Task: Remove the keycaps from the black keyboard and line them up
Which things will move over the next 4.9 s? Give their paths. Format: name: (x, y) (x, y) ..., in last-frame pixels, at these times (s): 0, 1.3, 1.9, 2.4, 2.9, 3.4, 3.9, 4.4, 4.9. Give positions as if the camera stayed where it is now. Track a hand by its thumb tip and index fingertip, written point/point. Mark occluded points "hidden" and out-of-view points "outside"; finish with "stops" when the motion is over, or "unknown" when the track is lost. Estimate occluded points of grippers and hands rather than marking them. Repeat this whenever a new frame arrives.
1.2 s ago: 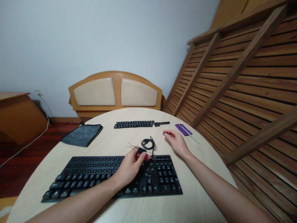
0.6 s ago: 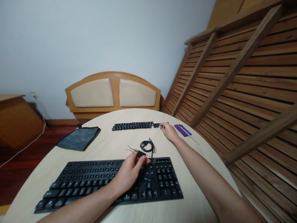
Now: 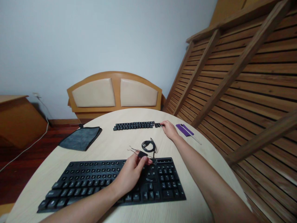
black wire keycap puller: (142, 155) (143, 157) (142, 161) (145, 159) (149, 167) (146, 160) (143, 154) (138, 152) (138, 153)
black keycap: hidden hidden hidden hidden hidden hidden (147, 168) (149, 159) (150, 154)
left hand: (148, 156)/(149, 160) (150, 158)/(150, 161) (146, 165)/(147, 167) (148, 165)/(146, 170) (149, 172)/(149, 175) (148, 165)/(147, 171) (147, 159)/(146, 164) (145, 154)/(145, 155) (146, 154)/(146, 157)
right hand: (163, 126)/(159, 124) (162, 131)/(161, 131) (154, 149)/(152, 147) (155, 170)/(152, 168) (153, 180)/(152, 172) (152, 179)/(151, 174) (150, 176)/(149, 169) (149, 162)/(148, 159) (148, 155)/(149, 154)

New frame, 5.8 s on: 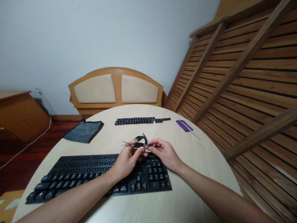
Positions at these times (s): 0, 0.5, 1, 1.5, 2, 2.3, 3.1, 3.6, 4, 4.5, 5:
black keyboard: (104, 174) (104, 174) (104, 174) (104, 174) (104, 174) (104, 174) (104, 174) (104, 174) (104, 174) (103, 174) (97, 172)
black wire keycap puller: (138, 146) (139, 147) (139, 145) (139, 146) (141, 148) (142, 148) (141, 149) (141, 149) (142, 150) stops
black keycap: (150, 146) (149, 148) (148, 150) (150, 148) (165, 131) (167, 128) (164, 121) stops
left hand: (145, 147)/(145, 149) (145, 147)/(146, 148) (145, 147)/(145, 148) (145, 148)/(146, 149) (146, 150)/(146, 154) (147, 150)/(147, 154) (147, 150)/(148, 155) (147, 150)/(147, 155) (147, 152)/(148, 154) (146, 155)/(146, 157) (146, 153)/(145, 156)
right hand: (148, 148)/(147, 144) (148, 150)/(147, 146) (149, 153)/(145, 147) (148, 153)/(145, 145) (163, 132)/(163, 130) (166, 129)/(166, 127) (166, 122)/(164, 120) (166, 123)/(165, 120) (161, 139)/(162, 139) (166, 192)/(149, 155) (158, 190)/(145, 152)

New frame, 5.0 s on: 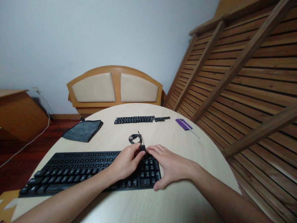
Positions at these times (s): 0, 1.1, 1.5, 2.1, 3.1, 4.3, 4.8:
black wire keycap puller: (142, 149) (146, 153) (146, 157) (141, 146) (140, 146) (142, 148) (142, 148)
black keycap: hidden hidden hidden (145, 157) (146, 153) (168, 125) (168, 121)
left hand: (145, 152)/(144, 155) (146, 156)/(144, 160) (146, 160)/(145, 162) (145, 149)/(143, 153) (146, 148)/(145, 151) (146, 151)/(145, 155) (146, 150)/(145, 155)
right hand: (157, 188)/(145, 150) (150, 166)/(148, 161) (149, 165)/(147, 162) (147, 162)/(147, 158) (145, 156)/(145, 151) (167, 126)/(167, 125) (169, 121)/(167, 121)

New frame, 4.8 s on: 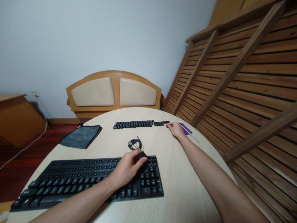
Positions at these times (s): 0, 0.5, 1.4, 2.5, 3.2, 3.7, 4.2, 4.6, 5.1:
black wire keycap puller: (142, 155) (143, 155) (142, 154) (150, 166) (142, 153) stops
black keycap: hidden hidden hidden hidden (149, 167) (149, 161) (149, 159) (149, 158) (150, 152)
left hand: (147, 157)/(145, 162) (147, 157)/(145, 162) (146, 156)/(145, 161) (150, 170)/(151, 171) (147, 157)/(145, 161) (147, 156)/(144, 160) stops
right hand: (168, 125)/(167, 125) (167, 124)/(165, 123) (168, 126)/(167, 125) (161, 196)/(146, 162) (150, 171)/(149, 165) (147, 163)/(148, 159) (146, 161)/(146, 156) (146, 160)/(145, 155) (146, 156)/(146, 149)

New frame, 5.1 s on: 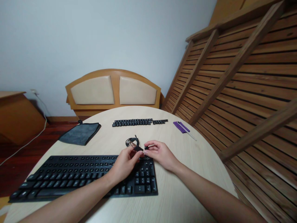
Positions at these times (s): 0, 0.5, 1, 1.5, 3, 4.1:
black keyboard: (90, 175) (90, 175) (90, 175) (90, 175) (92, 176) (143, 172)
black wire keycap puller: (138, 149) (139, 151) (140, 151) (140, 152) (126, 135) (121, 133)
black keycap: (147, 147) (166, 133) (170, 126) (167, 122) stops
left hand: (144, 151)/(143, 155) (144, 153)/(143, 156) (145, 153)/(144, 157) (145, 154)/(144, 158) (133, 137)/(131, 140) (128, 134)/(126, 137)
right hand: (144, 152)/(144, 146) (166, 134)/(164, 131) (172, 126)/(169, 125) (169, 122)/(166, 121) (149, 165)/(147, 157) (157, 198)/(141, 162)

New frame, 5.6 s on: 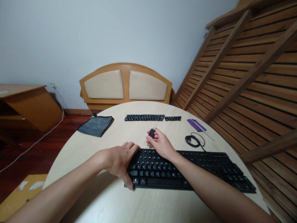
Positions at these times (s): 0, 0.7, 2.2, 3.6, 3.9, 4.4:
black keyboard: (183, 170) (189, 167) (192, 169) stops
black wire keycap puller: (152, 133) (151, 130) (147, 138) (151, 138) stops
left hand: (131, 186)/(141, 154) (135, 167)/(145, 139) (136, 155)/(137, 151) (138, 154)/(135, 154) stops
right hand: (146, 136)/(147, 134) (143, 132)/(144, 135) (141, 137)/(142, 143) (144, 135)/(146, 141) stops

